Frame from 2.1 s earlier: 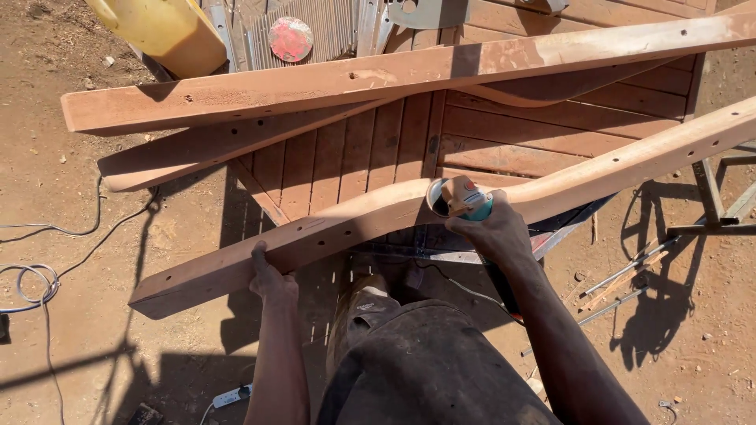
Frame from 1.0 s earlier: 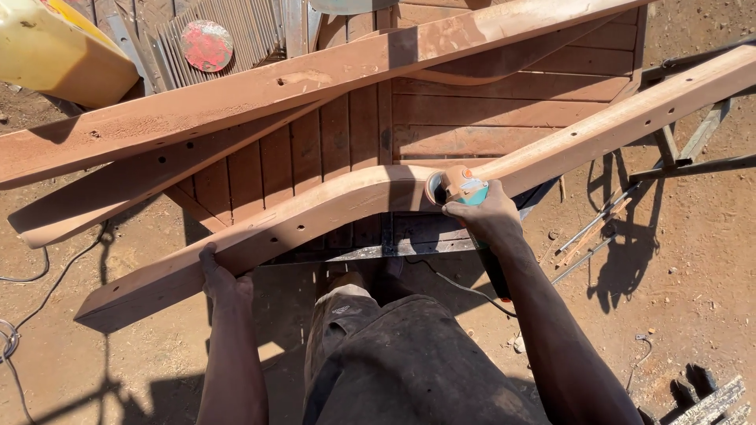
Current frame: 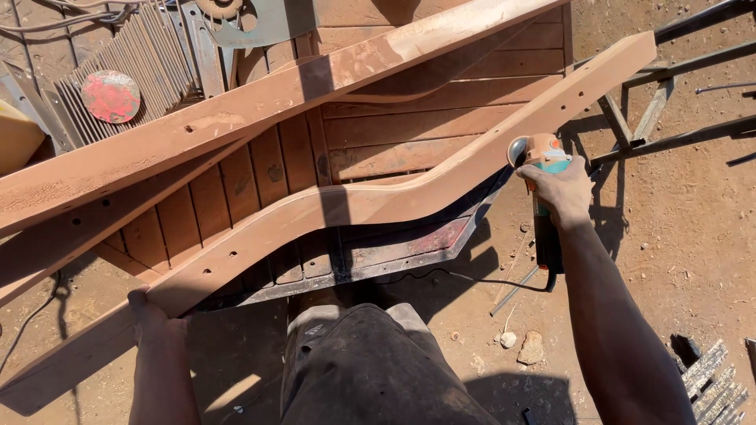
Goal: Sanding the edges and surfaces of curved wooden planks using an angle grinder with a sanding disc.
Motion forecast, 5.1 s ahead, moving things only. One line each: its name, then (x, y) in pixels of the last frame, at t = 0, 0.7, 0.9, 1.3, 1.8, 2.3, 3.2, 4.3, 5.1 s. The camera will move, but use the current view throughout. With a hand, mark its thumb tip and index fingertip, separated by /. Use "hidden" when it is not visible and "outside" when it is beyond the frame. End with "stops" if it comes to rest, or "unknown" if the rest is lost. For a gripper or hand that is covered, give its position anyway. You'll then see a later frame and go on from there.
curved wooden plank: (360, 204) (413, 210) (413, 205) (428, 199) (413, 201) (425, 202) (424, 199) (389, 231) (343, 262)
teal angle grinder with sanding disc: (547, 195) (576, 237) (589, 221) (558, 172) (515, 170) (653, 103) (742, 112) (609, 233) (445, 301)
left hand: (145, 288)/(152, 305) (363, 196)/(346, 221) (380, 174)/(352, 210) (403, 187)/(362, 232) (392, 200)/(361, 233) (388, 201)/(349, 254) (382, 203)/(354, 243) (346, 247)/(332, 285) (116, 418)/(151, 393)
right hand: (518, 175)/(558, 169) (550, 220)/(563, 220) (567, 209)/(582, 199) (532, 178)/(554, 157) (506, 183)/(518, 154) (629, 110)/(661, 94) (742, 80)/(753, 86) (596, 249)/(597, 231) (429, 299)/(430, 294)

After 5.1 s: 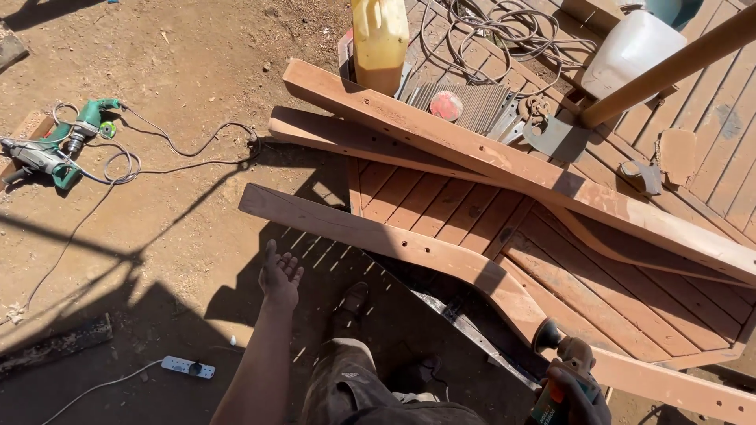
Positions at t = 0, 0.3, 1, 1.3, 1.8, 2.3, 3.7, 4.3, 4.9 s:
curved wooden plank: (502, 289) (472, 268) (416, 256) (416, 258) (417, 269) (426, 272) (431, 256) (478, 265) (493, 270)
teal angle grinder with sanding disc: (565, 384) (496, 340) (451, 302) (443, 291) (310, 226) (264, 199) (484, 321) (459, 297) (569, 347)
left hand: (270, 244)/(281, 255) (228, 197)/(244, 203) (224, 182)/(222, 211) (232, 169)/(238, 174) (206, 182)/(231, 179) (215, 181)/(236, 180) (205, 180)/(225, 184) (211, 192)/(221, 197) (215, 193)/(231, 183)
right hand: (555, 368)/(549, 370) (485, 322)/(487, 332) (435, 286)/(447, 290) (423, 277)/(440, 272) (266, 233)/(316, 205) (225, 205)/(264, 173) (459, 287)/(488, 295) (431, 289)/(458, 280) (541, 341)/(578, 346)

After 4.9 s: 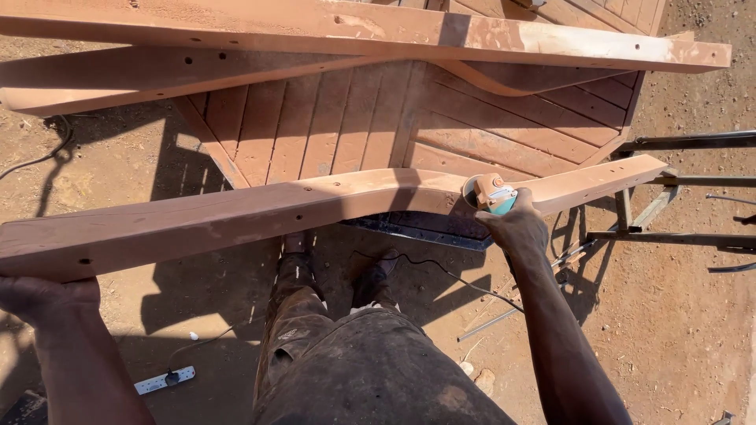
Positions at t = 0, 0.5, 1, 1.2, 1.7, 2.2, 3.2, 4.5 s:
curved wooden plank: (408, 191) (411, 188) (414, 185) (420, 191) (429, 192) (404, 191) (395, 195) (408, 196)
teal angle grinder with sanding disc: (503, 210) (575, 253) (563, 291) (583, 300) (603, 301) (595, 258) (527, 212) (600, 217)
right hand: (477, 216)/(510, 204) (556, 227)/(587, 232) (558, 262)/(567, 268) (576, 275)/(579, 276) (593, 276)/(598, 278) (576, 234)/(582, 234) (513, 221)/(529, 198) (586, 218)/(597, 211)

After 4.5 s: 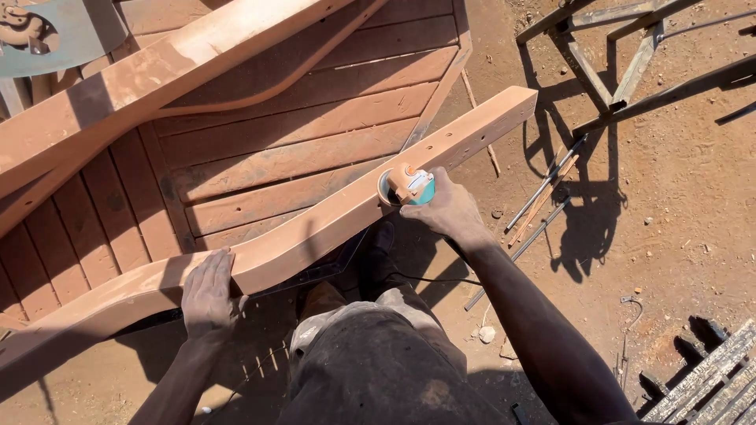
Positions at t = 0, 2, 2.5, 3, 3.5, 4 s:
curved wooden plank: (201, 275) (135, 305) (79, 346) outside outside outside
teal angle grinder with sanding disc: (423, 195) hidden hidden outside outside outside
left hand: (248, 302)/(228, 255) outside outside outside outside outside

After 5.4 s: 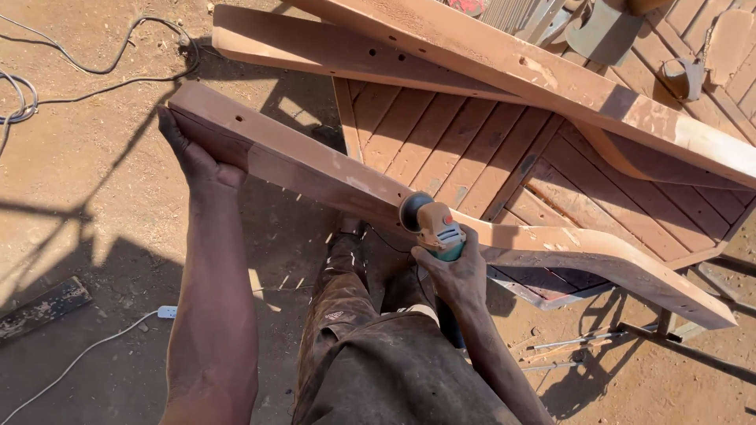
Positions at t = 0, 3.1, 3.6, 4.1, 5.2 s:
curved wooden plank: (496, 242) hidden hidden (522, 258) (505, 228)
teal angle grinder with sanding disc: (446, 250) (627, 381) (655, 385) (657, 391) (649, 312)
right hand: (415, 250)/(450, 229) (650, 362)/(648, 371) (670, 359)/(666, 368) (668, 371)/(662, 370) (635, 299)/(651, 300)

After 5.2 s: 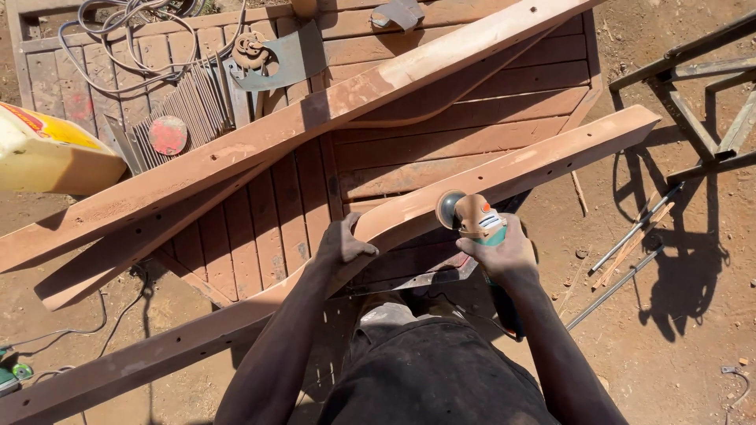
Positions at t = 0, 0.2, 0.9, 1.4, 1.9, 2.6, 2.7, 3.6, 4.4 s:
curved wooden plank: (348, 254) (345, 257) (345, 259) (336, 258) (325, 259) (329, 260) (321, 260) (345, 255) (344, 246)
teal angle grinder with sanding disc: (491, 242) (457, 236) (541, 199) (630, 175) (587, 171) (698, 164) (697, 169) (463, 207) (591, 199)
left hand: (377, 254)/(366, 220) (375, 254)/(364, 219) (369, 255)/(359, 221) (357, 259)/(350, 229) (339, 256)/(323, 224) (336, 255)/(327, 227) (329, 253)/(320, 223) (373, 242)/(356, 207) (372, 235)/(355, 201)
right hand: (462, 244)/(495, 226) (431, 248)/(464, 221) (519, 205)/(549, 189) (610, 166)/(644, 164) (579, 179)/(595, 163) (687, 138)/(722, 145) (687, 144)/(719, 154) (449, 222)/(465, 191) (565, 179)/(603, 176)

